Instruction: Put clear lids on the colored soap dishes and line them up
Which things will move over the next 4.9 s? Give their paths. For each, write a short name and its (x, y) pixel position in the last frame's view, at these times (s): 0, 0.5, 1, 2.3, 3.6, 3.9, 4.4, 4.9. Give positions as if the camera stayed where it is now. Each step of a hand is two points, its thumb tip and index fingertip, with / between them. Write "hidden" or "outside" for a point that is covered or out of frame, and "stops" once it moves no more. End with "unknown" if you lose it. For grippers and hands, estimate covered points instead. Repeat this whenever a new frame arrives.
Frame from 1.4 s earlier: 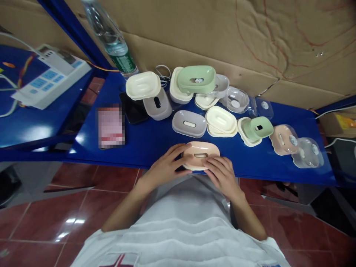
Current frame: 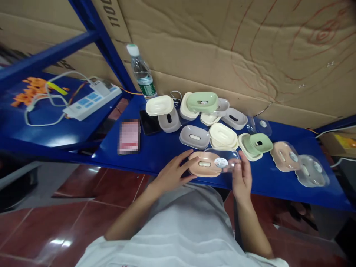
pink soap dish: (205, 164) (203, 163) (204, 163) (290, 134) (284, 135) stops
clear lid: (222, 161) (206, 160) (204, 160) (291, 132) (285, 132) stops
gray soap dish: (195, 136) (195, 136) (195, 136) (195, 136) (197, 143) (202, 151) (190, 138) (189, 137)
left hand: (194, 176)/(198, 159) (193, 175)/(197, 160) (193, 174)/(195, 159) (191, 173)/(196, 163) (196, 153)/(200, 151) (201, 158)/(204, 155) (193, 147)/(195, 146) (187, 177)/(193, 171)
right hand: (237, 167)/(239, 153) (219, 168)/(223, 153) (210, 175)/(212, 157) (290, 136)/(301, 132) (242, 163)/(240, 154) (204, 173)/(202, 160) (205, 177)/(200, 170) (219, 173)/(216, 164)

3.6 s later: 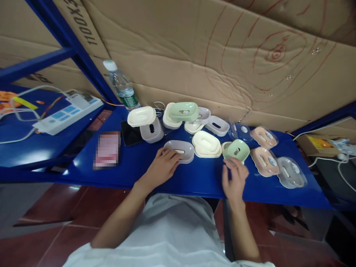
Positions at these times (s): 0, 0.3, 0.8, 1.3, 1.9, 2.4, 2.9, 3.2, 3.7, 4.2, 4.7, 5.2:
gray soap dish: (180, 151) (183, 160) (173, 147) (172, 146) (177, 144) (177, 163) (177, 165) (187, 164) (189, 165) stops
cream soap dish base: hidden hidden (182, 170) (181, 169) (173, 173) (178, 166) hidden hidden hidden hidden hidden hidden
clear lid: (234, 131) (234, 131) (234, 131) (234, 131) (234, 131) (234, 131) (225, 128) (219, 127) (223, 131) (190, 163) stops
left hand: (179, 161)/(184, 159) (183, 166)/(186, 163) (176, 156)/(179, 154) (170, 188)/(177, 181) (166, 188)/(172, 181) (172, 179)/(176, 168) (171, 177)/(174, 165) (179, 179)/(184, 167) (180, 176)/(184, 161) (180, 178)/(182, 157) stops
right hand: (224, 169)/(222, 159) (188, 182)/(184, 168) (189, 186)/(184, 180) (203, 181)/(199, 171) (184, 158)/(181, 152) (188, 180)/(181, 173) (225, 128)/(231, 123) (221, 131)/(225, 125) (224, 135)/(228, 126) (198, 180)/(192, 169) (197, 178)/(192, 166) (196, 180)/(190, 168)

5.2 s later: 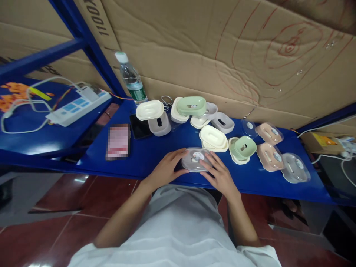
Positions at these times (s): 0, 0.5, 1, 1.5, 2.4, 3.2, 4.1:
gray soap dish: (197, 160) (197, 158) (196, 153) (185, 136) stops
clear lid: (197, 158) (197, 156) (196, 150) (185, 133) stops
cream soap dish base: (214, 137) (214, 137) (214, 137) (215, 136) (193, 163) (188, 176) hidden
green soap dish: (243, 148) (243, 148) (243, 148) (243, 148) (245, 147) (194, 164) (195, 162)
left hand: (188, 170)/(189, 151) (188, 169)/(189, 150) (169, 156)/(168, 141) (178, 161)/(184, 153) (185, 177)/(186, 175) (182, 177)/(187, 170) (187, 174)/(192, 169)
right hand: (203, 173)/(199, 160) (204, 171)/(198, 159) (207, 169)/(201, 162) (206, 158)/(208, 142) (232, 161)/(235, 152) (212, 181)/(201, 175) (205, 178)/(201, 168)

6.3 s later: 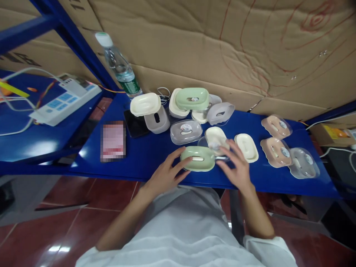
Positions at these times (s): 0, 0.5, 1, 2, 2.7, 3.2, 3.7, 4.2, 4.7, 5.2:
green soap dish: (197, 158) (200, 159) (198, 158) (210, 152) (249, 125) stops
clear lid: (213, 148) (200, 157) (198, 156) (212, 150) (250, 123) stops
cream soap dish base: (217, 139) (217, 139) (217, 139) (217, 139) (217, 139) (213, 146) (213, 146) (212, 150) (201, 160) (197, 162)
gray soap dish: (221, 113) (221, 113) (221, 113) (221, 113) (221, 113) (221, 113) (225, 109) (241, 145) (251, 154) (244, 158)
left hand: (187, 170)/(192, 158) (189, 172)/(194, 156) (187, 168)/(191, 155) (186, 170)/(188, 153) (185, 165)/(189, 157) (187, 168)/(194, 159) (187, 171)/(193, 162) (204, 171)/(209, 169) (197, 177)/(203, 171) (191, 171)/(194, 157)
right hand: (219, 160)/(219, 147) (203, 171)/(201, 157) (204, 171)/(203, 156) (218, 167)/(222, 156) (246, 138)/(255, 123) (215, 169)/(212, 166) (218, 115)/(222, 102) (250, 153)/(253, 145) (248, 163)/(266, 151) (237, 170)/(235, 162)

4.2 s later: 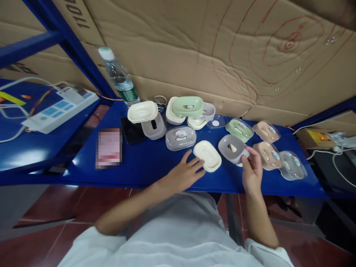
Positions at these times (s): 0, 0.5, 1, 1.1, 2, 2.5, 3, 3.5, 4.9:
cream soap dish base: (207, 155) (197, 165) (194, 167) (192, 170) hidden hidden hidden hidden hidden
gray soap dish: (233, 148) (238, 155) (230, 159) (217, 165) (198, 168) stops
clear lid: (217, 122) (217, 122) (217, 122) (217, 122) (217, 122) (217, 122) (214, 131) (213, 142) (218, 154)
left hand: (200, 175)/(205, 173) (194, 181)/(199, 176) (187, 176)/(191, 161) (187, 176)/(189, 159) (188, 180)/(189, 166) (188, 178)/(189, 165) (188, 177)/(188, 165) (187, 177)/(188, 167) (188, 179)/(188, 160)
right hand: (243, 157)/(245, 149) (242, 166)/(257, 154) (232, 173)/(229, 165) (222, 176)/(218, 169) (201, 186)/(197, 177) (212, 170)/(207, 158) (210, 141)/(213, 137) (222, 142)/(223, 133) (219, 165)/(219, 153)

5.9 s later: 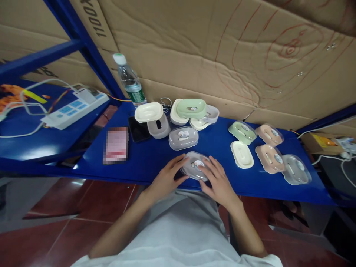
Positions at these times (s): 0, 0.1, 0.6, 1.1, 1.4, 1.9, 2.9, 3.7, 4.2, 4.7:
gray soap dish: (195, 166) (196, 167) (196, 166) (196, 164) (196, 163) (196, 164) (225, 130) stops
clear lid: (196, 164) (197, 164) (196, 164) (197, 162) (197, 161) (197, 162) (226, 128) stops
cream soap dish base: (242, 154) (242, 154) (242, 154) (242, 154) (242, 154) (242, 154) (242, 154) (242, 154) (237, 159) (205, 167)
gray soap dish: (159, 126) (159, 126) (159, 126) (159, 126) (159, 126) (159, 126) (159, 126) (159, 126) (161, 126) (176, 141)
left hand: (186, 175)/(189, 158) (188, 177)/(189, 158) (188, 175)/(187, 159) (188, 174)/(187, 158) (187, 174)/(186, 157) (186, 173)/(187, 157) (186, 172)/(189, 158) (185, 171)/(189, 164) (162, 140)/(160, 126) (168, 163)/(172, 150)
right hand: (201, 181)/(196, 167) (202, 181)/(197, 167) (202, 181)/(197, 166) (203, 180)/(198, 167) (202, 177)/(200, 162) (202, 178)/(199, 163) (225, 162)/(223, 151) (207, 163)/(205, 153) (231, 170)/(233, 161) (210, 184)/(204, 175)

